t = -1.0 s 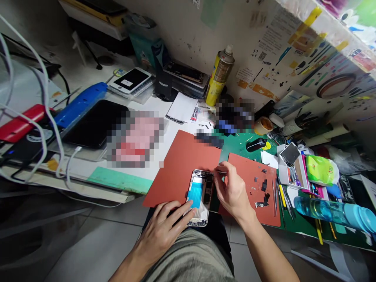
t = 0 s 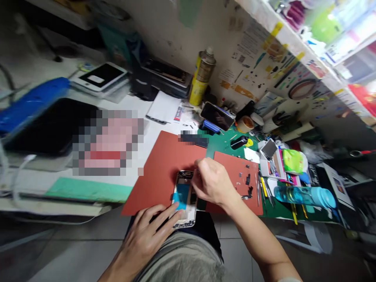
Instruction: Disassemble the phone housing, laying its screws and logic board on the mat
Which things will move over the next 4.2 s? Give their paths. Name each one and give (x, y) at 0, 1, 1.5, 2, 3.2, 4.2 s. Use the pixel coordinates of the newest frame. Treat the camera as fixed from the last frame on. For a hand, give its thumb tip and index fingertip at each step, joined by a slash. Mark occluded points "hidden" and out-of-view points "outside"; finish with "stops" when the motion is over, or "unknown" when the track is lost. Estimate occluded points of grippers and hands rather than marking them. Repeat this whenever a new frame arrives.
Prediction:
silver screwdriver with red cap: (195, 169) (199, 169) (210, 169) (223, 180) (250, 218) (249, 217)
left hand: (171, 221)/(182, 213) (179, 223)/(184, 213) (173, 218)/(181, 208) (196, 186)/(196, 185) (239, 167)/(235, 165) (236, 162)/(235, 165)
right hand: (195, 172)/(195, 173) (200, 171)/(199, 171) (208, 169)/(211, 166) (225, 174)/(229, 174) (251, 214)/(254, 215) (253, 212)/(254, 215)

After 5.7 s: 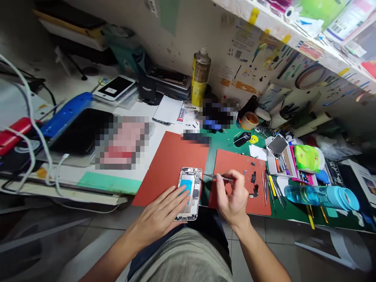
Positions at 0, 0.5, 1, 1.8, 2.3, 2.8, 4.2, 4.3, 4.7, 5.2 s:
silver screwdriver with red cap: (219, 178) (201, 175) (197, 179) stops
left hand: (180, 214)/(191, 198) (187, 225)/(189, 197) (189, 223)/(190, 199) (190, 224)/(190, 197) stops
right hand: (220, 178)/(223, 175) (207, 185)/(199, 182) (201, 192)/(195, 192) (195, 193)/(194, 191) (192, 193)/(190, 190) (192, 189)/(191, 189) (194, 186)/(193, 188) (194, 186)/(194, 188) (195, 185)/(194, 189) (200, 188)/(195, 189)

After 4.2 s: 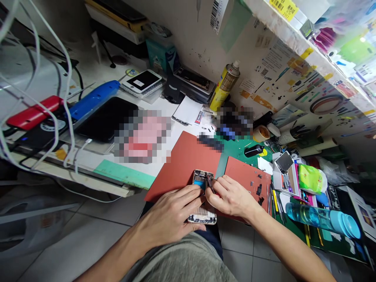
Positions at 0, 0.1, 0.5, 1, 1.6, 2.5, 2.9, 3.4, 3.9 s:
silver screwdriver with red cap: (210, 181) (210, 181) (210, 181) (211, 182) (248, 195) (270, 214) (269, 218) (269, 218) (265, 217)
left hand: (206, 228)/(204, 200) (206, 228)/(204, 201) (207, 228)/(204, 202) (204, 227)/(202, 204) (201, 226)/(206, 199) (249, 171)/(247, 174) (249, 168)/(249, 171) stops
right hand: (210, 190)/(209, 192) (210, 190)/(209, 192) (211, 190)/(209, 193) (215, 193)/(209, 194) (246, 195)/(251, 197) (274, 214)/(275, 218) (273, 219)/(275, 224) (273, 219)/(276, 224) (269, 219)/(270, 223)

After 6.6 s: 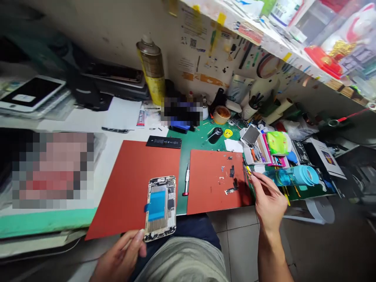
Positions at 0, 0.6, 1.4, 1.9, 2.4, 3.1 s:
metal tweezers: (247, 174) (167, 193) (166, 191) stops
left hand: (144, 233)/(140, 253) (149, 235)/(154, 254) (149, 235)/(154, 255) (149, 234)/(154, 254) (150, 233)/(153, 257) (153, 232)/(151, 259)
right hand: (254, 180)/(254, 176) (176, 206)/(162, 202) (174, 204)/(160, 198) (173, 205)/(160, 198) stops

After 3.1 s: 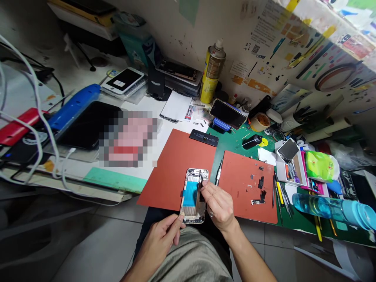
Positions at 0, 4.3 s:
metal tweezers: (201, 183) (277, 190)
right hand: (206, 198)/(198, 188) (275, 200)/(272, 197)

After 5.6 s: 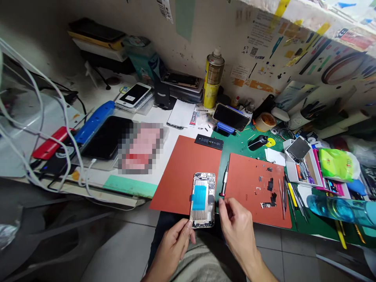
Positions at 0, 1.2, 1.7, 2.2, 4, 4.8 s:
open phone housing with blue strip: (203, 200) (200, 238) (202, 243) (202, 242) hidden (201, 239)
left hand: (192, 221)/(192, 240) (194, 210)/(204, 211) (206, 210)/(213, 206) (206, 218)/(208, 215) unknown
right hand: (221, 200)/(222, 213) (216, 218)/(211, 223) (213, 209)/(204, 209) (214, 209)/(209, 216) (216, 208)/(211, 211) (215, 229)/(209, 210)

